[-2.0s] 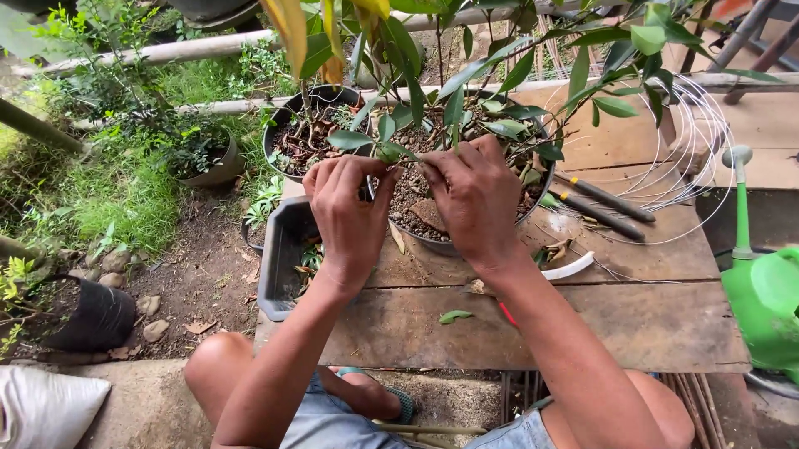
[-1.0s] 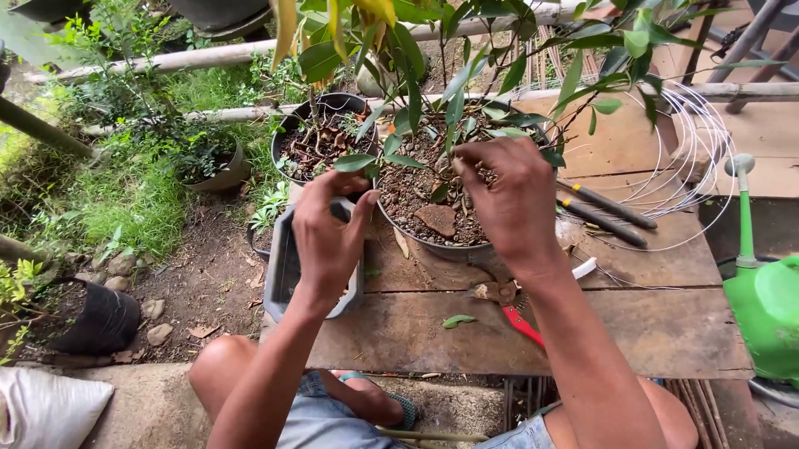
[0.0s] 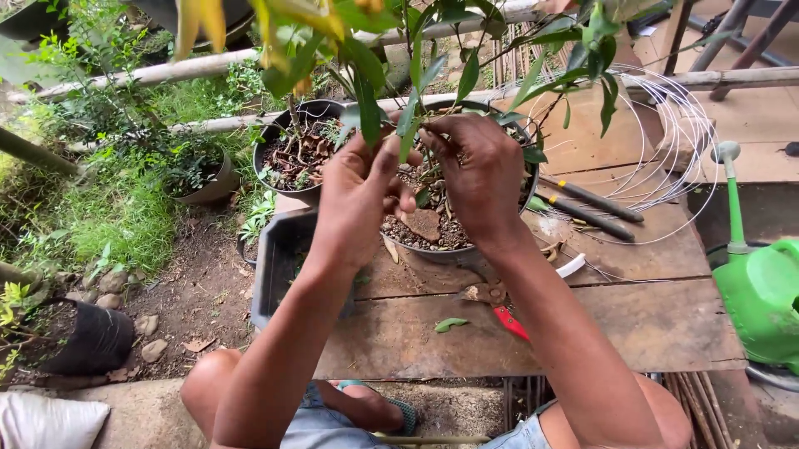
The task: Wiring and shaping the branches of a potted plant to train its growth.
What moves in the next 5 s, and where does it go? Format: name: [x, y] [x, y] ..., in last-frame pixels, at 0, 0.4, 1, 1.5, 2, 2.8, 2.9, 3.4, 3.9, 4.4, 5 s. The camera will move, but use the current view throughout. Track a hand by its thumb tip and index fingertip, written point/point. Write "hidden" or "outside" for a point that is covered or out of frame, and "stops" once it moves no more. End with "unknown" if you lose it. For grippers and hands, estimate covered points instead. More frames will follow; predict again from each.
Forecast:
leafy plant in round dark pot: [449, 168] [442, 168] [443, 169] [436, 167] [430, 170] [436, 166] [437, 166] [438, 167] [434, 166] stops
left hand: [393, 130]/[402, 133] [384, 128]/[398, 131] [385, 108]/[388, 132] [345, 123]/[355, 105] [372, 89]/[384, 103] [372, 103]/[380, 99] [369, 114]/[374, 100] [363, 128]/[365, 106] [433, 219]/[432, 199] [442, 200]/[434, 166] [445, 200]/[428, 141]
right hand: [424, 125]/[425, 126] [432, 130]/[431, 131] [433, 129]/[434, 136] [434, 134]/[439, 131] [429, 134]/[433, 129] [437, 136]/[434, 117] [446, 133]/[444, 108] [483, 135]/[476, 120] [464, 122]/[473, 100] [455, 105]/[466, 84] [446, 100]/[458, 85]

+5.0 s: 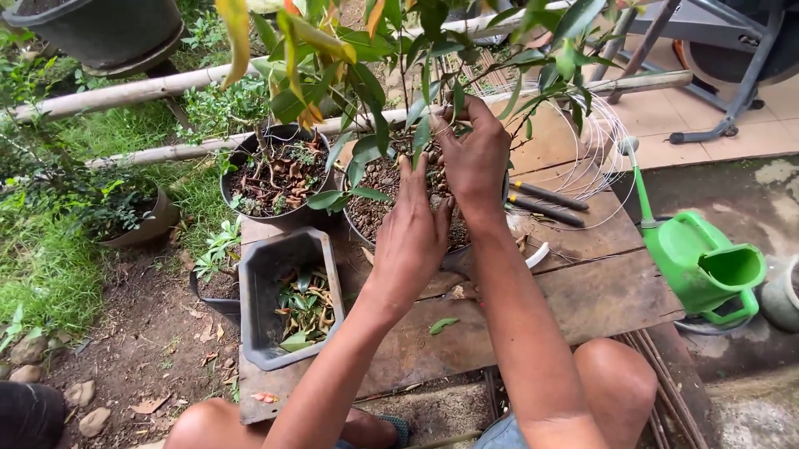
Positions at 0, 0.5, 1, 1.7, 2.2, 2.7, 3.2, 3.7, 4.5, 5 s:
left hand: [445, 207]/[422, 156] [427, 203]/[436, 174] [437, 197]/[444, 140] [462, 117]/[468, 112] [453, 98]/[461, 104] [464, 115]/[448, 100] [456, 202]/[456, 170] [418, 165]/[401, 157] [408, 168]/[395, 154] [418, 159]/[401, 142]
right hand: [433, 119]/[443, 105] [445, 113]/[449, 105] [449, 99]/[455, 97] [480, 81]/[474, 85] [487, 90]/[477, 99] [476, 76]/[468, 90] [446, 110]/[454, 98] [443, 99]/[447, 99] [455, 153]/[459, 142] [450, 115]/[453, 114]

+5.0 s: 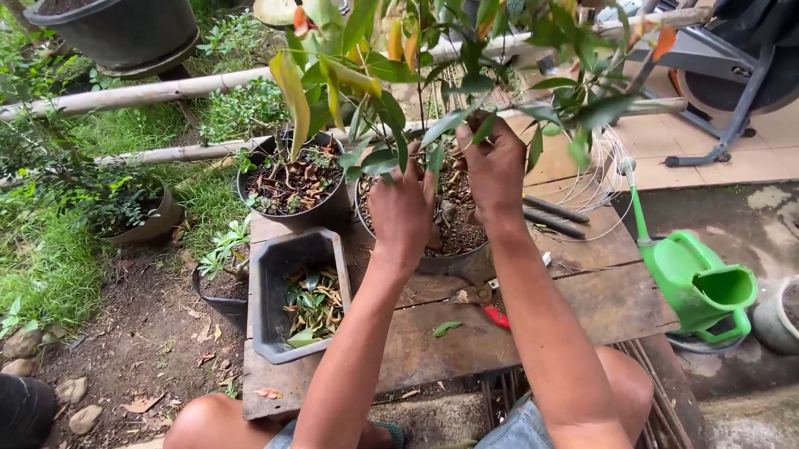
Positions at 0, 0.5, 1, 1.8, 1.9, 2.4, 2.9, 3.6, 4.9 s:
left hand: [428, 167]/[412, 150] [415, 156]/[409, 154] [420, 171]/[413, 157] [442, 199]/[414, 157] [439, 206]/[415, 161] [392, 236]/[398, 223] [397, 232]/[405, 226] [393, 233]/[401, 225] [427, 211]/[434, 204]
right hand: [461, 127]/[463, 126] [464, 104]/[456, 126] [460, 109]/[455, 126] [468, 152]/[467, 119] [466, 147]/[461, 116] [443, 133]/[450, 119] [450, 139]/[456, 127] [451, 130]/[457, 124] [443, 127]/[463, 108]

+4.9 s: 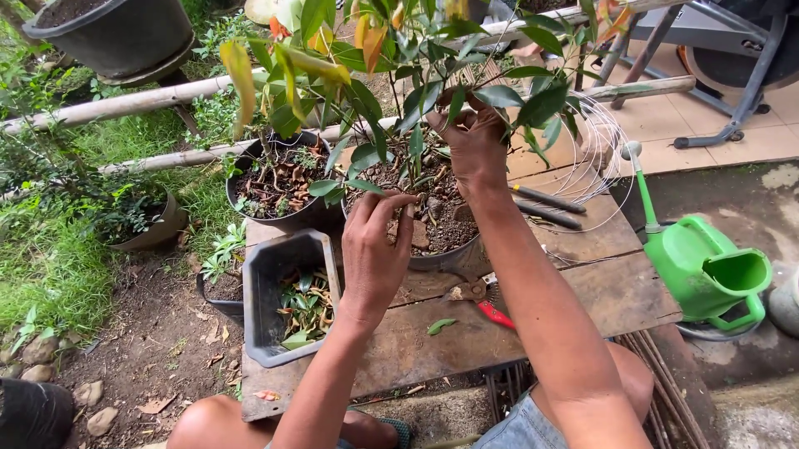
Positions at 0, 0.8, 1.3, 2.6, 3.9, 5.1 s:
left hand: [408, 207]/[414, 200] [388, 216]/[394, 209] [441, 232]/[449, 221] [461, 185]/[464, 176] [458, 186]/[459, 180] [463, 185]/[449, 181]
right hand: [425, 120]/[444, 100] [431, 135]/[460, 110] [531, 176]/[529, 166] [479, 165]/[499, 144] [471, 167]/[479, 123] [462, 153]/[463, 153]

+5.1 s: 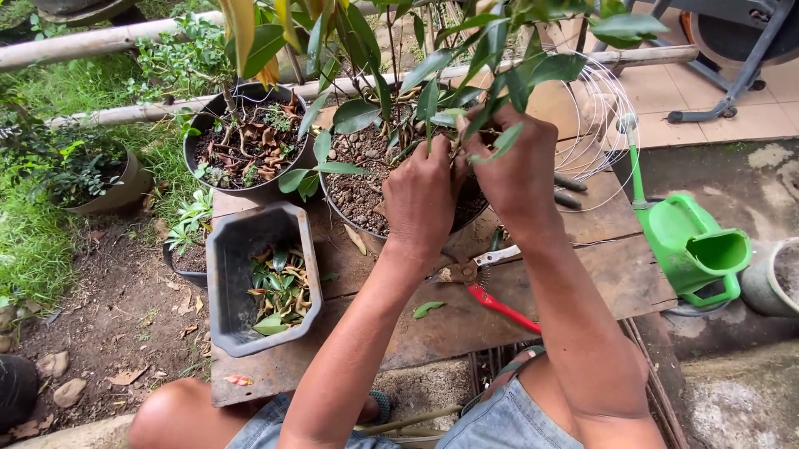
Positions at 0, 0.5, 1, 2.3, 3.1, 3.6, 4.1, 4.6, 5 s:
left hand: [460, 159]/[444, 153] [445, 160]/[437, 157] [453, 160]/[443, 152] [463, 157]/[487, 123] [455, 168]/[474, 123] [493, 145]/[506, 112] [491, 149]/[507, 148] [490, 146]/[502, 130] [479, 147]/[491, 134]
right hand: [463, 120]/[465, 120] [461, 116]/[461, 119] [459, 135]/[479, 122] [511, 99]/[503, 105] [549, 114]/[557, 106] [538, 88]/[542, 87] [520, 94]/[518, 106] [528, 102]/[529, 96] [516, 112]/[529, 95]

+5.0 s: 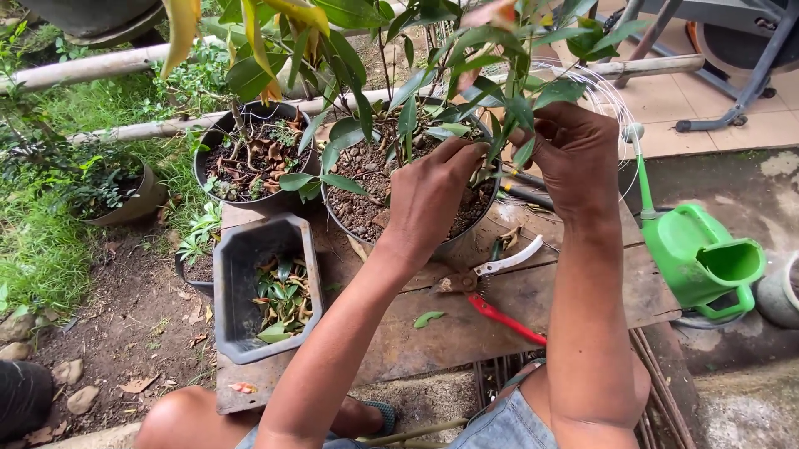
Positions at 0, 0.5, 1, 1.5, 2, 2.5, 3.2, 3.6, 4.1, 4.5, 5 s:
left hand: [471, 159]/[483, 147] [462, 163]/[465, 157] [485, 169]/[484, 148] [386, 219]/[391, 211] [319, 201]/[290, 192] [349, 220]/[303, 209] [309, 151]/[330, 158] [308, 128]/[323, 136] [350, 160]/[333, 150] [391, 113]/[377, 121] [368, 112]/[371, 137]
right hand: [506, 126]/[518, 110] [492, 138]/[498, 136] [510, 137]/[520, 125] [516, 128]/[511, 136] [453, 227]/[452, 228] [518, 169]/[507, 186] [503, 167]/[499, 166] [482, 183]/[501, 179] [497, 199]/[499, 192] [487, 209]/[488, 194] [493, 209]/[496, 198]

